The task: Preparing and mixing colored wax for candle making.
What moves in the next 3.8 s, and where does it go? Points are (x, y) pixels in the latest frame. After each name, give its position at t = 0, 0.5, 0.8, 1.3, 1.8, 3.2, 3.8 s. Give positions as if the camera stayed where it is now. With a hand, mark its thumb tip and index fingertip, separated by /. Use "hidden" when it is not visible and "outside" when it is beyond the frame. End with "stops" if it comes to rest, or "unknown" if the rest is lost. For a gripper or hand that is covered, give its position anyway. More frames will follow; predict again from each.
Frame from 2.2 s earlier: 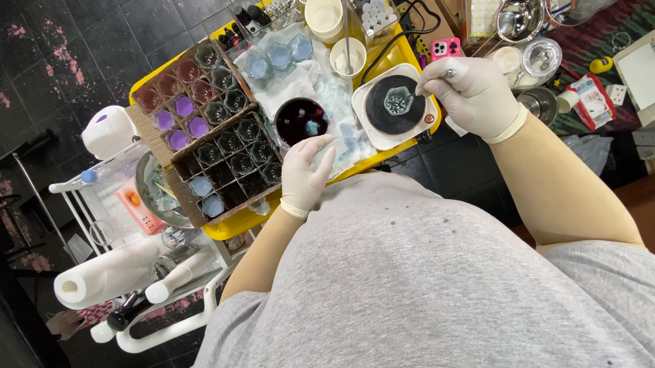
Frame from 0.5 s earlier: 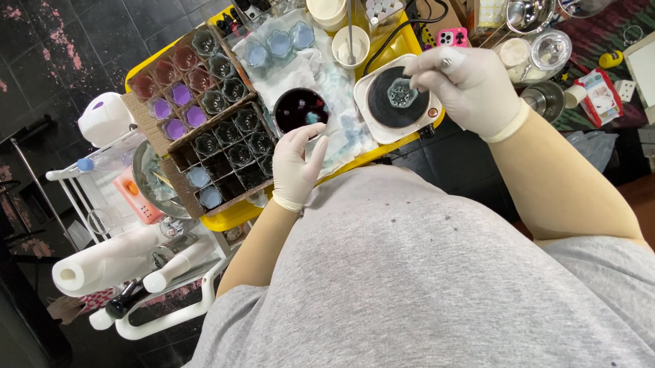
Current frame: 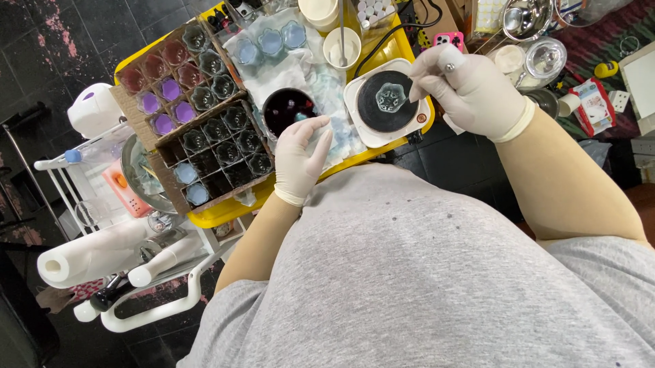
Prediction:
long metal stirring spoon: (419, 87) (422, 84) (423, 79) (421, 71) (424, 68) (423, 85) (416, 89)
right hand: (423, 77)/(416, 72) (432, 67)/(425, 54) (433, 58)/(427, 42) (432, 45)/(426, 35) (440, 38)/(434, 29) (422, 86)/(418, 81) (414, 88)/(409, 82)

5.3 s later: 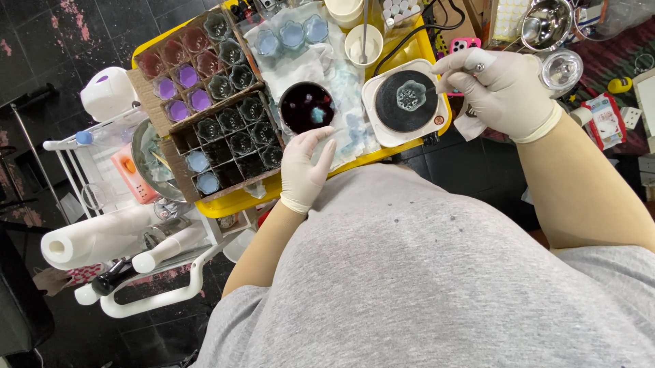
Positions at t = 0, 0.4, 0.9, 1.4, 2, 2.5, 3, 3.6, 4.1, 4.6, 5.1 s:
small hexagonal clear glass: (410, 96) (410, 96) (410, 96) (410, 96) (403, 102) (400, 104) (352, 134) (300, 155) (276, 151) (263, 142) (279, 133)
long metal stirring spoon: (442, 83) (442, 80) (436, 88) (436, 87) (437, 96) (440, 94) (414, 99) (370, 99) (369, 106) (367, 138) (371, 148)
left hand: (332, 143)/(330, 131) (334, 143)/(331, 131) (336, 143)/(334, 131) (383, 131)/(376, 106) (408, 123)/(389, 91) (403, 121)/(386, 96) (368, 140)/(345, 113) (342, 158)/(321, 130) (330, 156)/(303, 129) (326, 133)/(292, 124) (330, 124)/(298, 121)
right hand: (451, 76)/(439, 70) (452, 71)/(440, 66) (439, 83)/(430, 79) (439, 85)/(431, 83) (448, 96)/(439, 97) (460, 87)/(451, 85) (467, 87)/(457, 76) (420, 86)/(416, 74) (417, 100)/(418, 96) (413, 159)/(408, 151) (412, 165)/(404, 162)

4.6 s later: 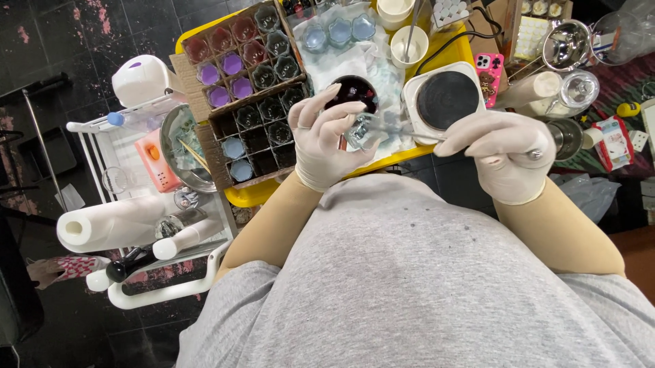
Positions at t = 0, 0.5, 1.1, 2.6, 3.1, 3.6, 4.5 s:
small hexagonal clear glass: (357, 130) (367, 123) (398, 123) (368, 69) (377, 64) (376, 62) (260, 120)
long metal stirring spoon: (432, 139) (437, 148) (448, 116) (400, 96) (401, 105) stops
left hand: (375, 133)/(351, 120) (380, 125)/(356, 118) (404, 140)/(391, 110) (335, 106)/(346, 87) (348, 89)/(358, 86) (341, 111)/(355, 88) (274, 133)/(256, 113)
right hand: (480, 163)/(471, 155) (479, 168)/(470, 165) (467, 107)/(466, 110) (438, 96)/(426, 100) (430, 105)/(423, 105) (424, 109)/(418, 110) (427, 101)/(421, 105)

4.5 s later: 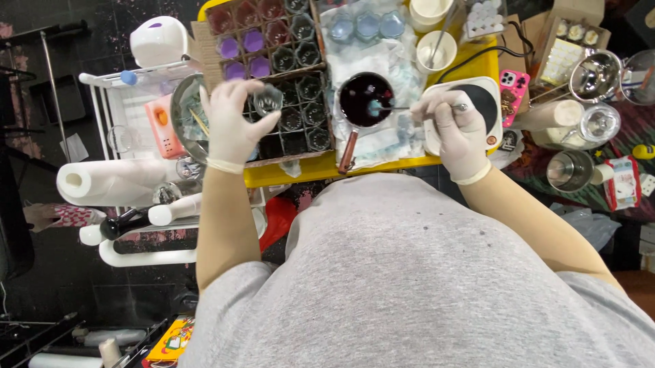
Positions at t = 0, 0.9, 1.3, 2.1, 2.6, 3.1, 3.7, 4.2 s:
small hexagonal clear glass: (267, 100) (259, 126) (260, 124) (262, 118) stops
long metal stirring spoon: (412, 108) (412, 110) (416, 110) (406, 119) (403, 107) (347, 123) (364, 124) (378, 125)
left hand: (280, 117)/(264, 93) (274, 132)/(254, 118) (311, 128)/(299, 118) (353, 153)/(344, 143) (349, 153)/(341, 143) (336, 149)/(329, 142) (302, 148)/(296, 138) (311, 144)/(304, 136)
right hand: (438, 107)/(432, 111) (448, 117)/(439, 116) (440, 123)/(435, 116) (415, 124)/(411, 120) (417, 118)/(409, 113) (346, 150)/(343, 141) (319, 165)/(316, 157) (380, 155)/(376, 150)

